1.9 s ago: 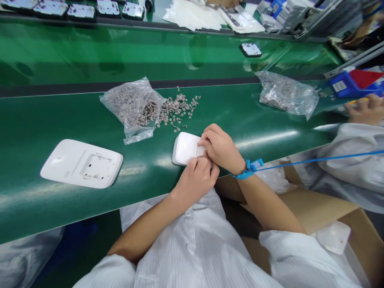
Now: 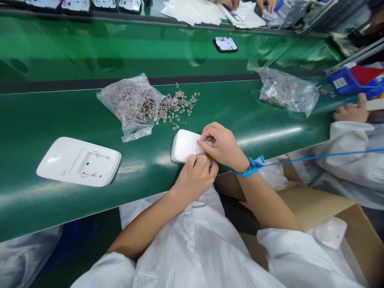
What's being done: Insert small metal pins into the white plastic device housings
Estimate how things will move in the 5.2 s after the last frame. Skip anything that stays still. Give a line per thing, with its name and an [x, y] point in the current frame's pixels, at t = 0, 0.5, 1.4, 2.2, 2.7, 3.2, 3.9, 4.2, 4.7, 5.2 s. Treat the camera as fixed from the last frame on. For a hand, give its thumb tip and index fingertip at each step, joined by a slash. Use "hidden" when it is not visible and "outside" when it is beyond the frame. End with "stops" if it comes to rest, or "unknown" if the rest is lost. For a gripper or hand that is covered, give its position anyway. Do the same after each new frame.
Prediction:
left hand: [210, 168]/[211, 160] [212, 169]/[212, 157] [215, 169]/[211, 156] [215, 170]/[211, 155] [215, 168]/[210, 154] [216, 170]/[211, 155] [218, 171]/[212, 156] stops
right hand: [201, 141]/[204, 143] [203, 139]/[205, 141] [201, 141]/[203, 145] [184, 123]/[184, 123] [206, 142]/[207, 144] [205, 142]/[207, 143] [205, 141]/[207, 143] [207, 140]/[207, 144] stops

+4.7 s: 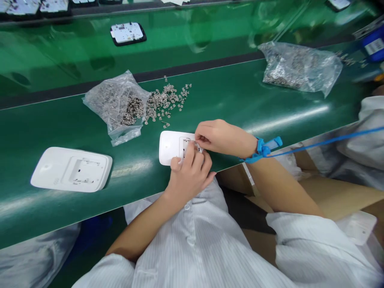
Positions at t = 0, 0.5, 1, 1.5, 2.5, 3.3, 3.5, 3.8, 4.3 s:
white plastic device housing: [179, 149] [179, 148] [180, 148] [180, 149] [180, 148] [169, 159] [130, 179] [81, 187] hidden
white plastic device housing: [72, 170] [72, 170] [72, 170] [72, 170] [72, 170] [72, 170] [72, 170] [31, 175] outside
left hand: [212, 170]/[207, 153] [213, 170]/[206, 153] [214, 171]/[204, 154] [213, 171]/[204, 153] [211, 170]/[204, 152] [203, 177]/[192, 164] [168, 185]/[160, 178] [135, 177]/[128, 175] [39, 160]/[16, 162]
right hand: [199, 138]/[201, 143] [198, 139]/[199, 144] [199, 145]/[200, 140] [200, 141]/[200, 138] [193, 143]/[193, 135] [178, 155]/[187, 148] [181, 149]/[189, 149] [188, 149]/[192, 151] [211, 137]/[214, 141]

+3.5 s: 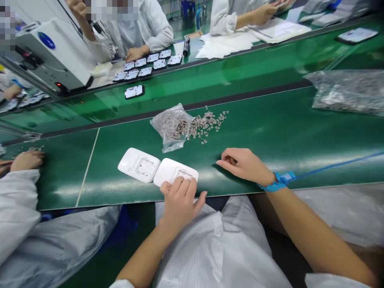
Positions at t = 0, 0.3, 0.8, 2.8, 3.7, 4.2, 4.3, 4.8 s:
white plastic device housing: [176, 176] [161, 166] [92, 148] [115, 145] stops
white plastic device housing: [139, 166] [125, 160] [64, 153] hidden [113, 142] stops
small metal pin: hidden hidden hidden hidden hidden [232, 111] [223, 118] [209, 130]
left hand: [204, 191]/[197, 183] [177, 178]/[172, 175] [123, 154]/[112, 154] [146, 118]/[137, 116] [146, 118]/[138, 117] unknown
right hand: [218, 162]/[225, 164] [224, 162]/[228, 166] [248, 155]/[252, 160] [231, 105]/[232, 106] [233, 109]/[240, 109] [240, 105]/[234, 105] [230, 114]/[225, 114] [213, 124]/[211, 124]

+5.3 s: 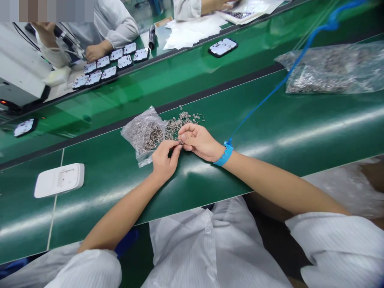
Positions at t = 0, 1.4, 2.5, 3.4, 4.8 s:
white plastic device housing: hidden [358, 134] [358, 134] [258, 164] [237, 177]
left hand: [180, 146]/[179, 145] [178, 141]/[177, 147] [187, 151]/[189, 151] [263, 195]/[260, 175] [262, 201]/[254, 182]
right hand: [180, 137]/[181, 134] [175, 135]/[183, 131] [225, 134]/[220, 134] [287, 174]/[278, 170] [241, 162]/[252, 167]

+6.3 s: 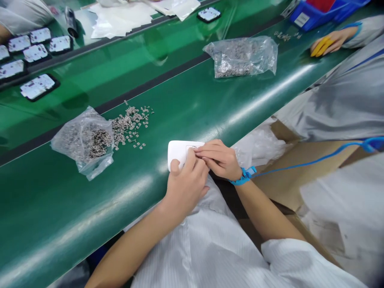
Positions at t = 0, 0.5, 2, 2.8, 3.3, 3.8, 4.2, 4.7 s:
white plastic device housing: [187, 157] [188, 156] [187, 158] [167, 173] stops
small metal pin: hidden hidden hidden hidden [173, 145] [171, 163] hidden hidden
left hand: [204, 180]/[207, 166] [205, 181]/[208, 167] [210, 180]/[203, 161] [194, 186]/[184, 173] [192, 184]/[186, 174] [193, 184]/[188, 173] [192, 186]/[186, 173] [195, 188]/[188, 175]
right hand: [204, 158]/[195, 158] [203, 158]/[193, 157] [196, 151]/[194, 146] [143, 147]/[146, 148] [176, 146]/[173, 149] [177, 162]/[173, 166] [178, 169]/[168, 173] [178, 169]/[168, 174]

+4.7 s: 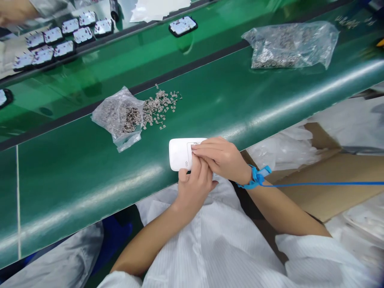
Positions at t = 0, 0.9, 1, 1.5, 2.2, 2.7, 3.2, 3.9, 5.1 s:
left hand: [213, 175]/[208, 162] [215, 170]/[209, 159] [215, 169]/[210, 160] [216, 168]/[209, 162] [216, 168]/[209, 166] [213, 164]/[210, 164] [214, 164]/[211, 161] [216, 169]/[211, 164] [214, 169]/[207, 159]
right hand: [202, 153]/[191, 156] [208, 146]/[205, 150] [208, 146]/[205, 150] [209, 146]/[207, 150] [199, 144]/[206, 144] [213, 153]/[203, 150] [212, 156]/[201, 151] [207, 156]/[199, 156] [198, 146]/[195, 139]

